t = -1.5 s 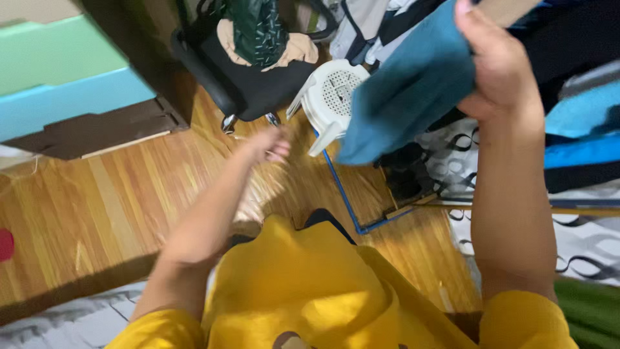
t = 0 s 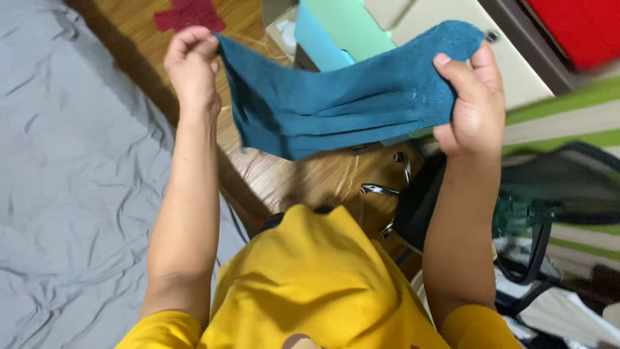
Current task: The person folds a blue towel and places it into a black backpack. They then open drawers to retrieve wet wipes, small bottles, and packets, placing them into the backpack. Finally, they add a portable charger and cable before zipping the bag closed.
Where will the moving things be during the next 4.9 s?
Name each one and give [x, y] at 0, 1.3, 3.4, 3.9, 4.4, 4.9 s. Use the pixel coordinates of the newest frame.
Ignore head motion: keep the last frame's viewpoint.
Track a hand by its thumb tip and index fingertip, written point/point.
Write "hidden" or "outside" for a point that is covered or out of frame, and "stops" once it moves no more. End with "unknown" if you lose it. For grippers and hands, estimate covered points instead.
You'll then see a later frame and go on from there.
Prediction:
blue towel: [344, 102] outside outside outside outside outside
left hand: [209, 39]/[203, 31] outside outside outside outside outside
right hand: [443, 57]/[449, 31] outside outside outside outside outside

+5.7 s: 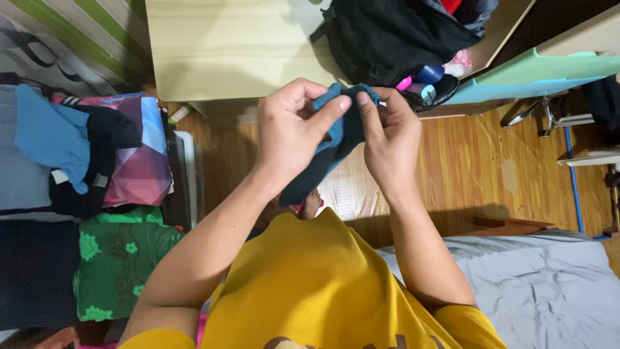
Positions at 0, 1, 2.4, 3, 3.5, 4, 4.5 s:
blue towel: [331, 141] [396, 162] [239, 1] [257, 92] [260, 56] [255, 60] [253, 67]
left hand: [345, 102]/[338, 99] [341, 202]/[342, 188] [137, 19]/outside [178, 163]/[180, 150] [206, 44]/[198, 39] [219, 36]/[180, 12] [228, 57]/[227, 55]
right hand: [359, 98]/[354, 96] [467, 128]/[462, 118] outside [359, 158]/[351, 151] [330, 39]/[328, 43] [267, 68]/[282, 39] [281, 61]/[295, 64]

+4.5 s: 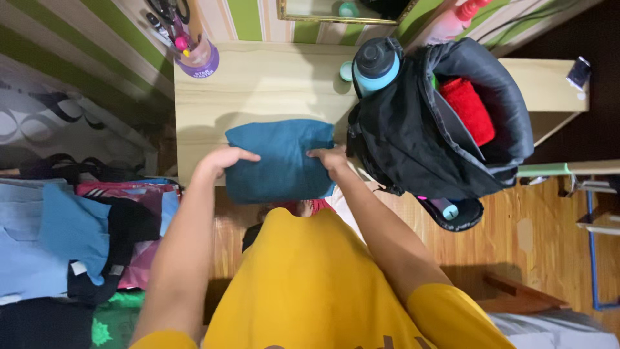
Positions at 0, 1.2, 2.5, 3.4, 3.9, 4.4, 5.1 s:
blue towel: [281, 160] [281, 161] [282, 147] [366, 140] [489, 104] [475, 129] [483, 121]
black backpack: [438, 126] [438, 126] [438, 126] [438, 126] [438, 126] [438, 126] [427, 179]
left hand: [258, 158]/[256, 149] [238, 200]/[239, 187] [272, 141]/[249, 115] [310, 101]/[309, 77] [505, 52]/[504, 59] [483, 88]/[468, 62] [510, 184]/[535, 175]
right hand: [308, 153]/[321, 150] [317, 209]/[314, 192] [293, 159]/[308, 130] [428, 178]/[429, 162] [571, 144]/[544, 140] [524, 173]/[509, 181] [487, 223]/[499, 216]

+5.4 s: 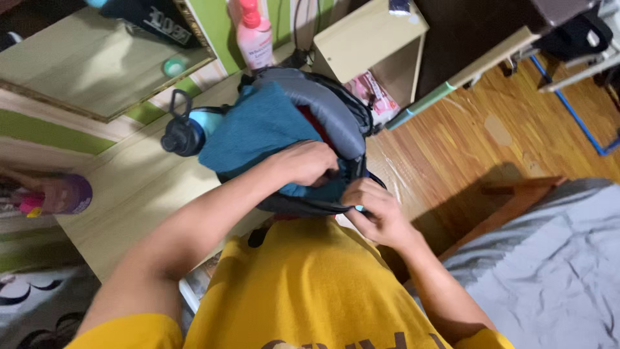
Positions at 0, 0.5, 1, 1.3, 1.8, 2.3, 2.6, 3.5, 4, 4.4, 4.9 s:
blue towel: [263, 136] [260, 141] [232, 121] [252, 120] [273, 137] [264, 143] [267, 146] [254, 134] [261, 125] [275, 132] [287, 128]
black backpack: [300, 145] [295, 166] [294, 169] [300, 159] [294, 157] [287, 155] [272, 148] [291, 158] [295, 163] [286, 153] [283, 151]
left hand: [323, 182]/[330, 176] [286, 236]/[282, 214] [247, 211]/[231, 203] [236, 217]/[223, 200] [214, 171]/[215, 166] [218, 196]/[218, 183] [281, 237]/[289, 224] [221, 186]/[236, 174] [247, 182]/[266, 180] [241, 145]/[231, 136] [319, 215]/[297, 176]
right hand: [344, 210]/[346, 203] [346, 206]/[344, 202] [270, 162]/[257, 131] [237, 180]/[230, 123] [298, 191]/[263, 162] [262, 189]/[250, 152] [286, 201]/[280, 164] [266, 169]/[235, 149] [259, 169]/[235, 153] [278, 133]/[268, 130] [307, 153]/[318, 117]

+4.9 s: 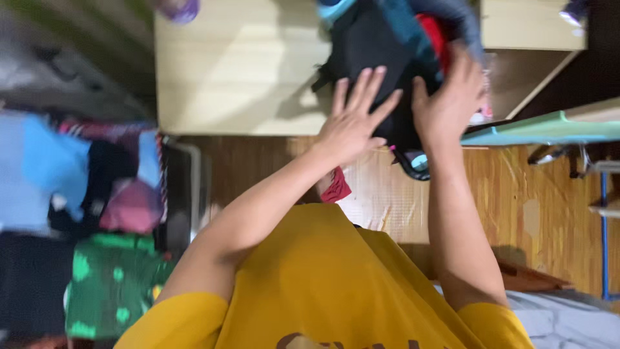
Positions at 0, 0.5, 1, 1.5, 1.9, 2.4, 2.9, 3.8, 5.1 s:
black backpack: [397, 68] [426, 62] stops
left hand: [389, 141]/[408, 85] [365, 170]/[344, 112] [404, 162]/[387, 100] [498, 184]/[509, 132] [406, 176]/[384, 140] [328, 178]/[328, 175] [322, 162]/[322, 158] [255, 151]/[258, 150] [276, 185]/[277, 184]
right hand: [418, 83]/[460, 48] [402, 160]/[479, 142] [452, 179]/[525, 164] [521, 166]/[580, 155] [415, 235]/[419, 228] [359, 246]/[356, 246] [334, 163]/[330, 160] [300, 156]/[296, 155] [299, 165]/[297, 162]

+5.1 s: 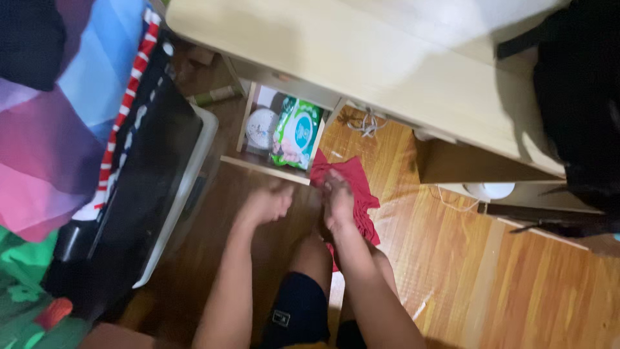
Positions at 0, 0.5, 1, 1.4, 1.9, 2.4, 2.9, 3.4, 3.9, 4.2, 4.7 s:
green wet wipes pack: [295, 134] [291, 139] [275, 154] [356, 202] [362, 194] [366, 193] [365, 192] [367, 203] [404, 230] [515, 224] hidden
small glass perfume bottle: hidden hidden hidden [298, 144] [298, 144] [295, 151] [299, 154] [343, 181] [429, 245] [579, 247] hidden
left hand: [283, 187]/[286, 187] [288, 131]/[279, 132] [257, 144]/[257, 130] [357, 195]/[338, 173] [342, 159]/[338, 164] [302, 139]/[309, 128] [302, 145]/[302, 143] [325, 188]/[324, 184] [400, 253]/[370, 222] [595, 291]/[527, 135] unknown
right hand: [332, 175]/[330, 167] [349, 180]/[348, 173] [355, 178]/[341, 176] [357, 205]/[358, 195] [376, 197]/[364, 189] [381, 195]/[365, 187] [378, 196]/[367, 188] [392, 207]/[371, 194] [410, 242]/[403, 222] [507, 253]/[489, 213] unknown

